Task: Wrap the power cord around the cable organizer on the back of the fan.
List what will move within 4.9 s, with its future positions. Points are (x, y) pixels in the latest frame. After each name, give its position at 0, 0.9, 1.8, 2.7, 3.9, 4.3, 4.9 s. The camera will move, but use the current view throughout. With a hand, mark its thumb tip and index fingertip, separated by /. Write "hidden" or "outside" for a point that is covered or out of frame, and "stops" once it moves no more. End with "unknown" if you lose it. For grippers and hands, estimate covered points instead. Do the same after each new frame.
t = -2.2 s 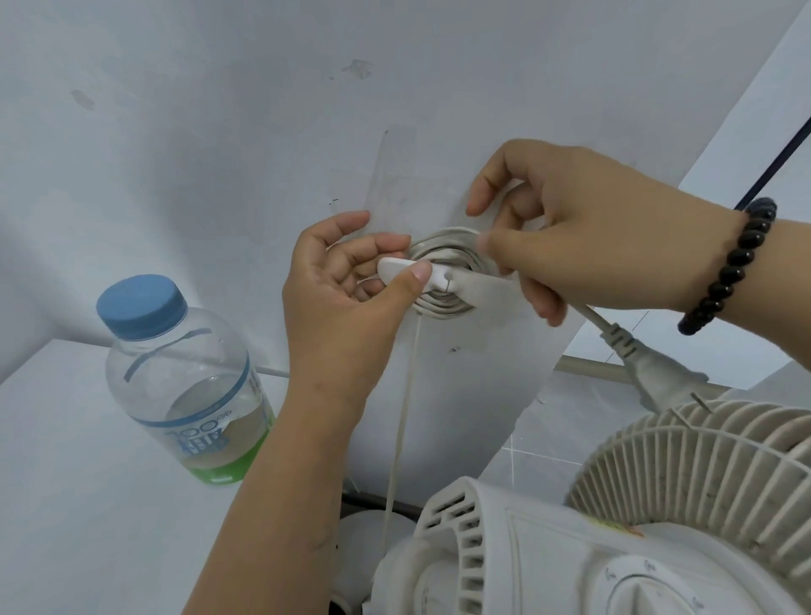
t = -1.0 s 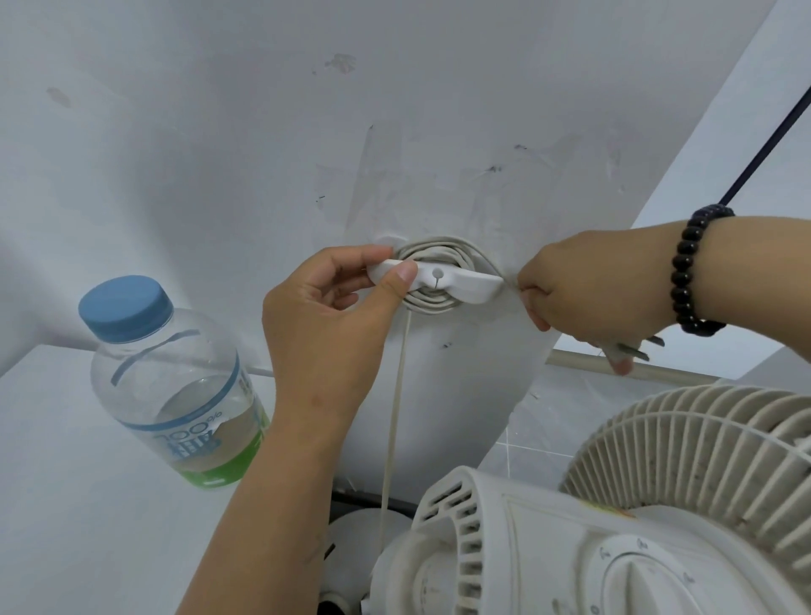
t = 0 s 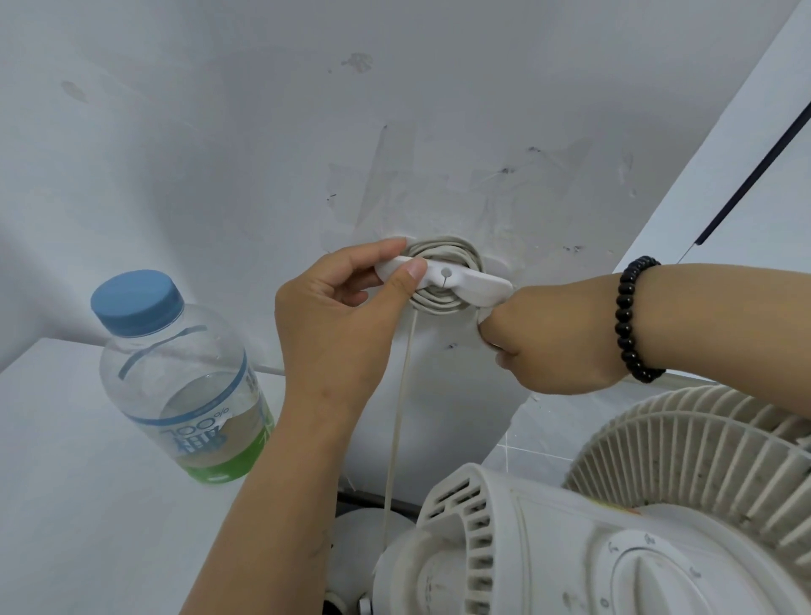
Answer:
white power cord with plug: (449, 250) (444, 248) (433, 259) (448, 259) stops
left hand: (419, 264)/(405, 240) (406, 306)/(395, 268) (454, 306)/(436, 274) (466, 292)/(416, 248) (441, 286)/(420, 247) stops
right hand: (506, 350)/(530, 367) (457, 338)/(442, 339) (441, 287)/(446, 262) (457, 243)/(439, 218) (461, 237)/(445, 221) (457, 239)/(442, 222) (458, 231)/(439, 213)

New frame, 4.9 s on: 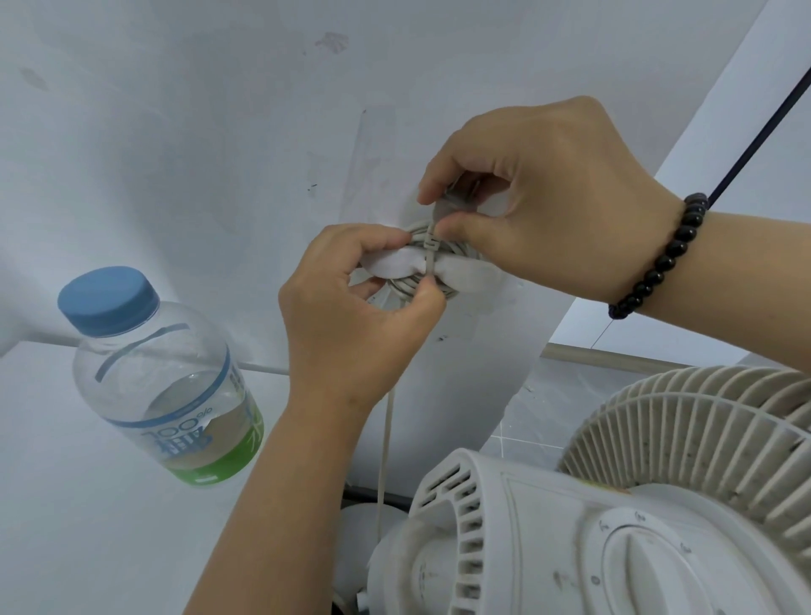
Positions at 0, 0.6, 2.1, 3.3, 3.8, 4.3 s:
left hand: (432, 273)/(409, 235) (426, 264)/(401, 238) (426, 284)/(395, 262) (412, 276)/(429, 276) (430, 295)/(435, 270) (428, 288)/(433, 275)

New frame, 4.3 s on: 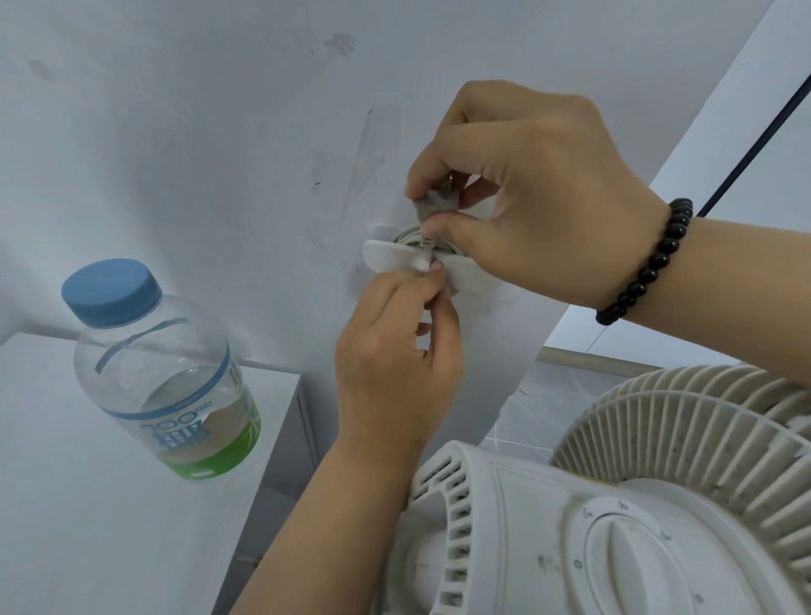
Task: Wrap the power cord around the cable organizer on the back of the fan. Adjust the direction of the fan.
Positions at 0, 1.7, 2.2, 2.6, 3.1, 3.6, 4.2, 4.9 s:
white power cord with plug: (426, 242) hidden (443, 249) stops
white pedestal fan: (654, 515) (654, 515) (654, 515) (654, 515) (607, 527) (568, 526) (522, 473) (517, 564)
left hand: (428, 288)/(434, 276) (402, 262)/(402, 262) (386, 258)/(359, 225) (667, 613)/(631, 477) (523, 515)/(524, 491) outside/(505, 521) unknown

